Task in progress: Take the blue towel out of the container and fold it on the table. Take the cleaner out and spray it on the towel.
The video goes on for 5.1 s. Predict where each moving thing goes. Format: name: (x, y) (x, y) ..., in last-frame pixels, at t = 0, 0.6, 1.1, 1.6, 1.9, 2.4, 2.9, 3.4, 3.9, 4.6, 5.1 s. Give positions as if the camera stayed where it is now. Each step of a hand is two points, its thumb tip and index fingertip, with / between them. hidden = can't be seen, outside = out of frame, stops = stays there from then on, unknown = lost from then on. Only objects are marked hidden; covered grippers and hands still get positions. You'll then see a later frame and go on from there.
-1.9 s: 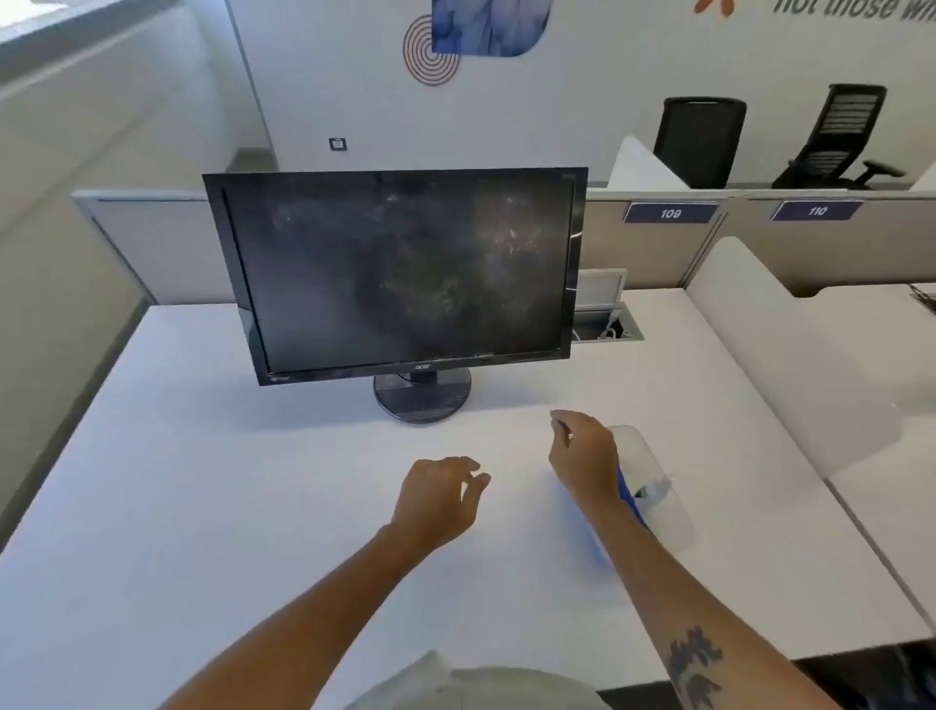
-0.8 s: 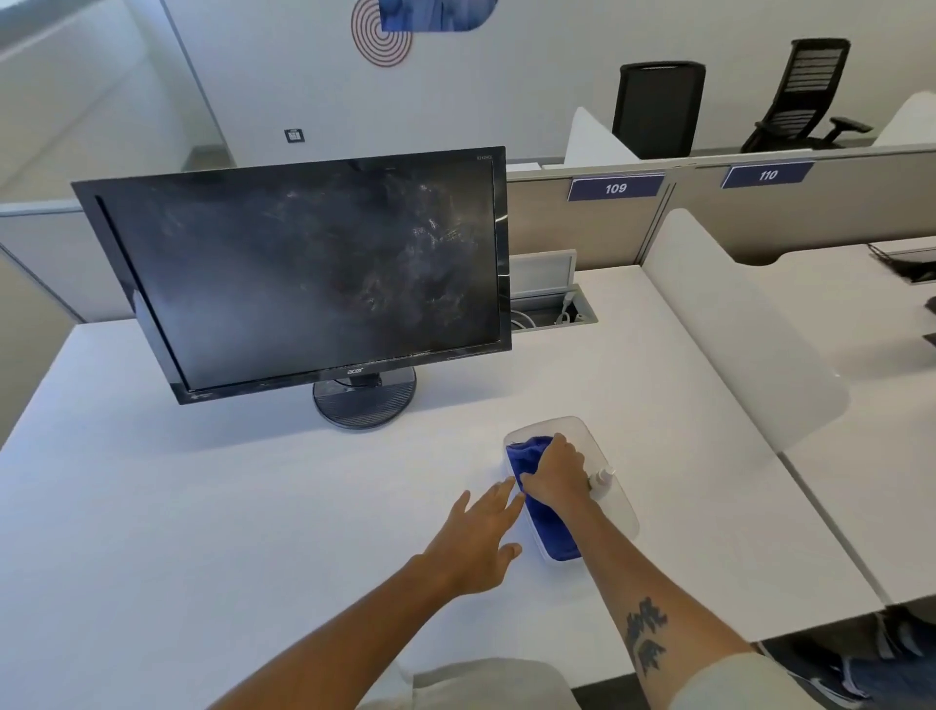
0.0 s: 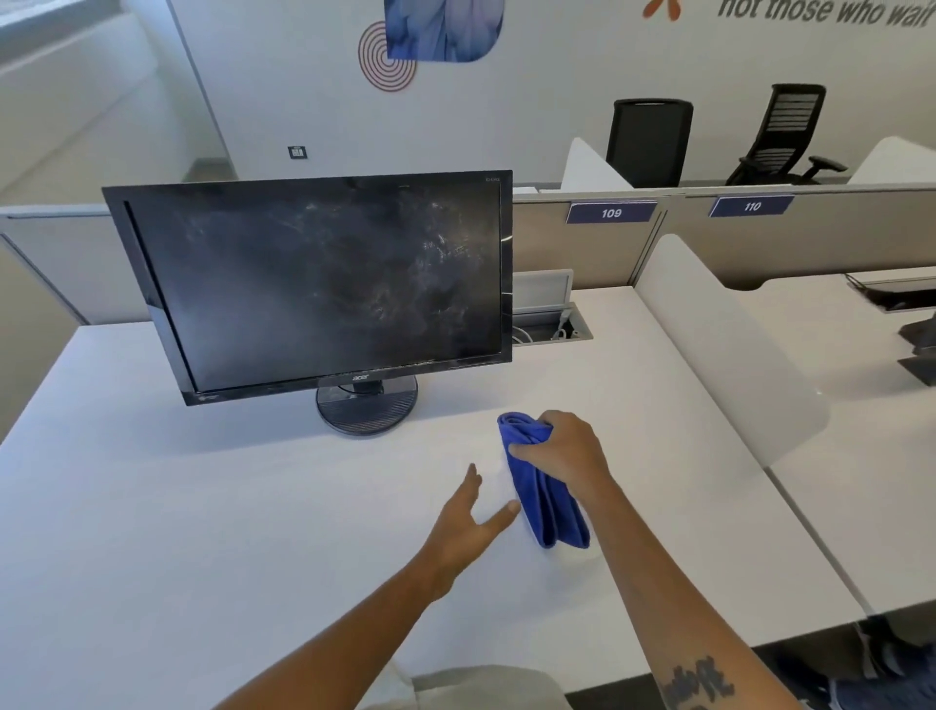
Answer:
blue towel: (544, 486) (433, 470) (392, 528) (398, 527) (380, 528) stops
small white spray bottle: (598, 491) (598, 491) (598, 491) (598, 491) (596, 492) (592, 495) (584, 495) (530, 459) (448, 489) (443, 495) (443, 500)
left hand: (517, 497)/(472, 459) (414, 495)/(417, 483) (343, 547)/(321, 516) (366, 547)/(337, 493) (462, 559)/(454, 492) (527, 583)/(535, 508) (525, 582)/(536, 510) (505, 521)/(491, 465) (436, 532)/(428, 497) (415, 526)/(441, 520) (409, 526)/(428, 538)
right hand: (514, 447)/(540, 447) (465, 430)/(473, 432) (440, 509)/(449, 506) (460, 490)/(468, 473) (529, 477)/(534, 452) (591, 508)/(591, 477) (578, 509)/(578, 491) (511, 458)/(530, 445) (424, 472)/(449, 471) (441, 461)/(410, 466) (424, 463)/(411, 487)

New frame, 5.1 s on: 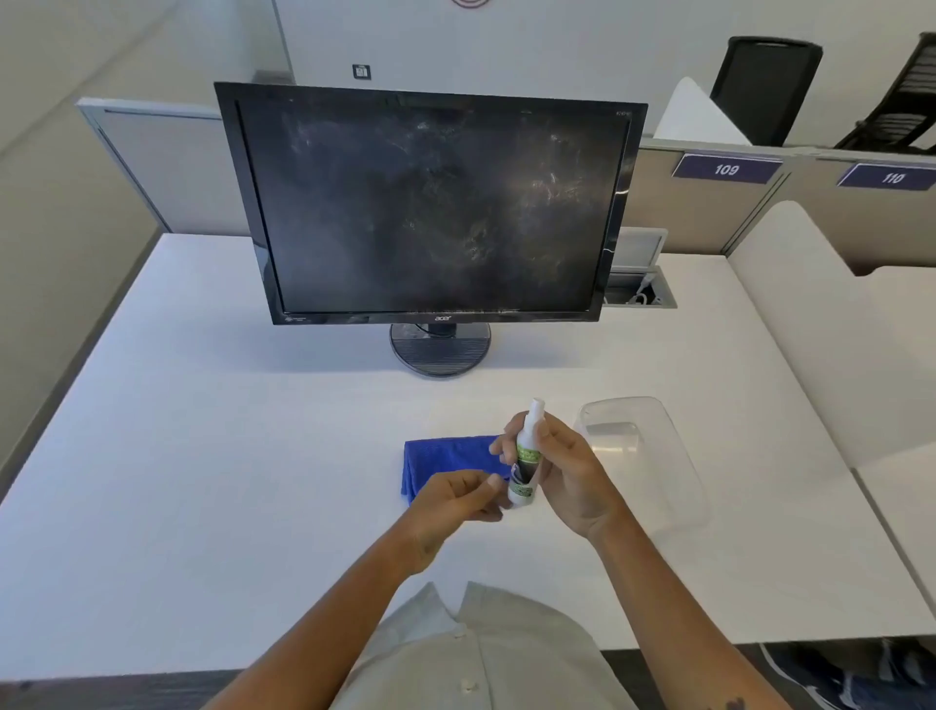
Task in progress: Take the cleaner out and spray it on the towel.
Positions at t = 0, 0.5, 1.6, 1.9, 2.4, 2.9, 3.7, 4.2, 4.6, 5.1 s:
blue towel: (446, 460) (446, 460) (446, 460) (446, 460) (446, 460) (446, 460) (446, 460) (446, 460) (473, 472) (460, 474)
small white spray bottle: (526, 454) (524, 488) (491, 499) (520, 493) (554, 509) (557, 497) (570, 488) (557, 490) stops
left hand: (497, 474)/(511, 488) (407, 471)/(413, 480) (383, 493)/(389, 494) (382, 494)/(387, 495) (395, 485)/(402, 490) (498, 492)/(505, 484) (555, 511)/(560, 487) (544, 500)/(539, 469) (438, 454)/(438, 432) (411, 465)/(415, 434)
right hand: (528, 415)/(507, 437) (517, 429)/(510, 491) (479, 463)/(480, 505) (511, 450)/(512, 500) (546, 473)/(547, 510) (542, 470)/(545, 483) (563, 489)/(571, 477) (554, 489)/(579, 445) (516, 463)/(503, 416) (512, 471)/(505, 437)

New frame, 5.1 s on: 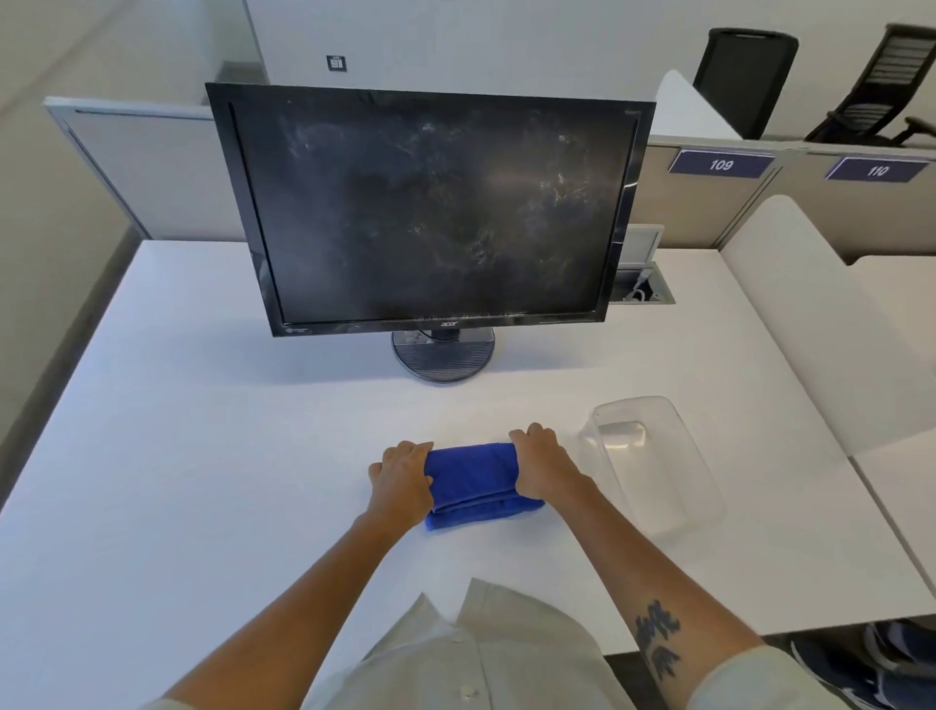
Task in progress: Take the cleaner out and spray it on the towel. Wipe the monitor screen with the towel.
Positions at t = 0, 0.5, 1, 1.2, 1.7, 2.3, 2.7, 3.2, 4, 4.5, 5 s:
blue towel: (475, 483) (471, 480) (482, 385) (478, 386) (485, 344) (655, 179) (559, 178) (351, 169) (399, 156) (309, 175) (346, 156)
left hand: (423, 476)/(425, 443) (409, 479)/(423, 466) (421, 403)/(437, 393) (423, 396)/(440, 384) (444, 374)/(454, 365) (271, 105)/(261, 49) (269, 40)/(308, 83) (242, 15)/(300, 76) outside/(293, 40) outside/(258, 9) outside/(271, 29)
right hand: (527, 477)/(517, 443) (518, 475)/(522, 462) (567, 350)/(523, 356) (529, 359)/(511, 358) (509, 310)/(488, 324) (638, 184)/(634, 195) (529, 182)/(574, 127) (341, 179)/(305, 139) (370, 164)/(363, 111) (295, 197)/(257, 151) (323, 165)/(294, 121)

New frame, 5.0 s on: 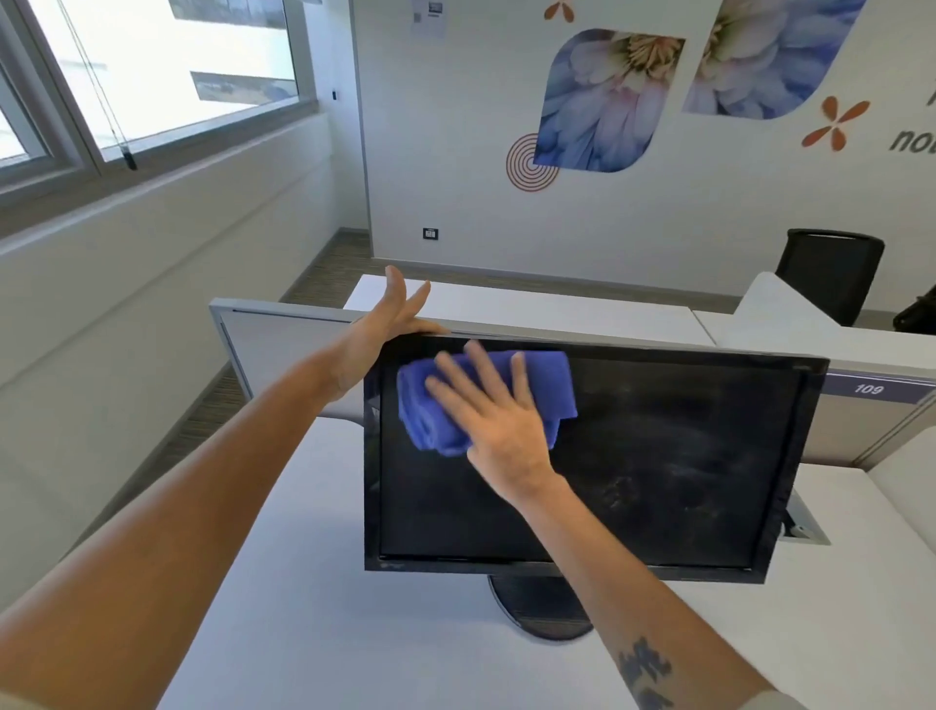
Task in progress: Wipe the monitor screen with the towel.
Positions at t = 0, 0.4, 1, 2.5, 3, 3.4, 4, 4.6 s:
blue towel: (486, 398) (455, 549) (554, 557) (714, 539) (749, 415) (732, 539) (761, 443) (704, 501)
left hand: (390, 265)/(434, 285) (392, 270)/(453, 314) (400, 275)/(459, 331) (388, 286)/(435, 334) (386, 289)/(428, 328) (387, 290)/(431, 329) (389, 290)/(429, 326) (398, 293)/(438, 334)
right hand: (459, 403)/(441, 366) (454, 570)/(412, 545) (541, 581)/(507, 540) (695, 546)/(694, 509) (747, 426)/(773, 383) (722, 565)/(766, 528) (744, 471)/(782, 425) (699, 513)/(728, 485)

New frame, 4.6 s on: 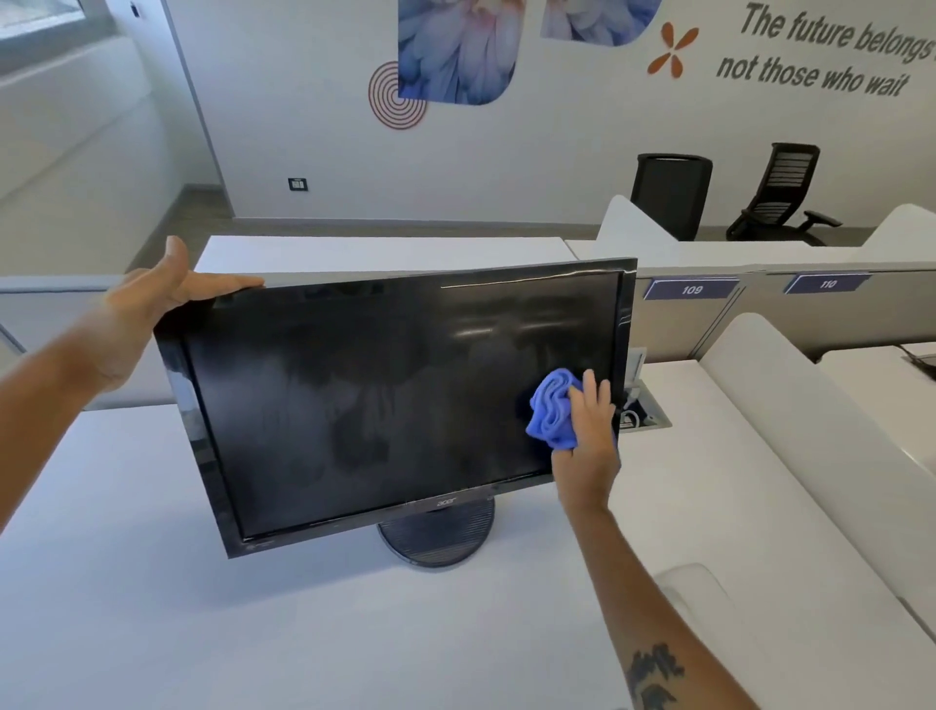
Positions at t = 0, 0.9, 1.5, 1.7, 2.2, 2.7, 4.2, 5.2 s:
blue towel: (557, 410) (554, 335) (268, 397) (296, 395) (569, 332) (375, 459) (326, 456) (290, 544)
left hand: (176, 238)/(255, 285) (175, 230)/(261, 277) (166, 223)/(265, 281) (157, 221)/(263, 280) (162, 218)/(266, 270) (166, 232)/(261, 281) (166, 230)/(261, 281) (180, 238)/(264, 286)
right hand: (553, 422)/(575, 392) (554, 355)/(565, 294) (229, 415)/(216, 358) (273, 404)/(239, 374) (565, 355)/(586, 293) (362, 472)/(326, 459) (300, 486)/(267, 476) (282, 575)/(267, 554)

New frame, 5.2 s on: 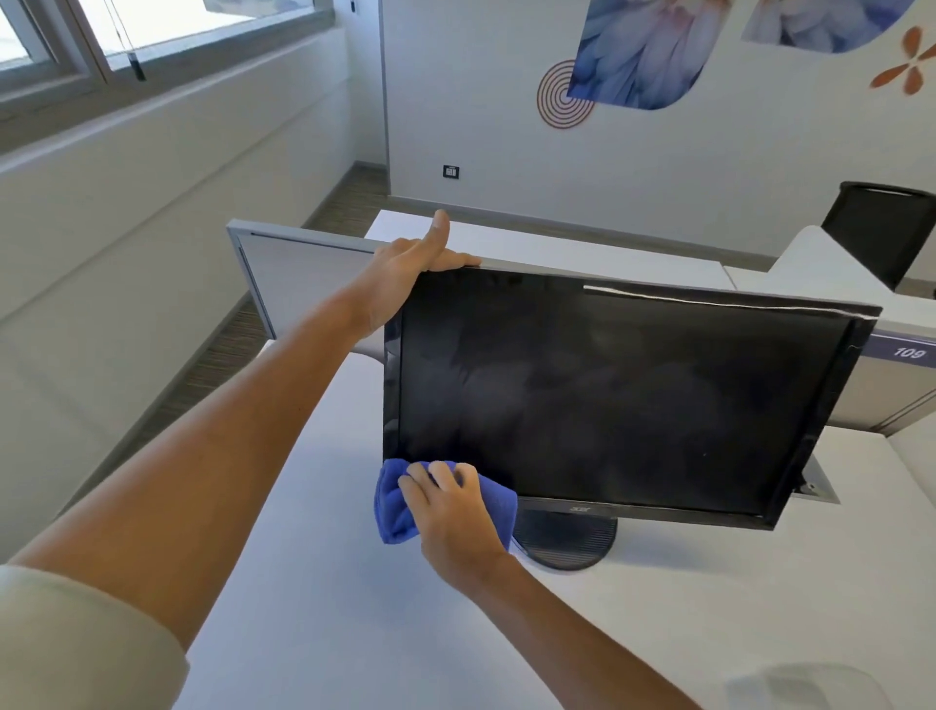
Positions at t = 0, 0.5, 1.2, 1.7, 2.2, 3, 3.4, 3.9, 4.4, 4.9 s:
blue towel: (439, 502) (424, 515) (505, 519) (646, 527) (749, 534) (675, 531) (588, 524) (518, 522) (469, 519) (577, 518)
left hand: (440, 214)/(482, 267) (440, 221)/(480, 269) (432, 222)/(472, 270) (442, 221)/(482, 267) (447, 222)/(486, 267) (470, 263)/(489, 256) stops
right hand: (428, 527)/(419, 504) (412, 555)/(412, 523) (490, 521)/(485, 516) (658, 538)/(647, 530) (749, 540)/(749, 521) (662, 531)/(677, 511) (582, 538)/(585, 515) (505, 520)/(507, 504) (466, 521)/(462, 517) (598, 545)/(592, 522)

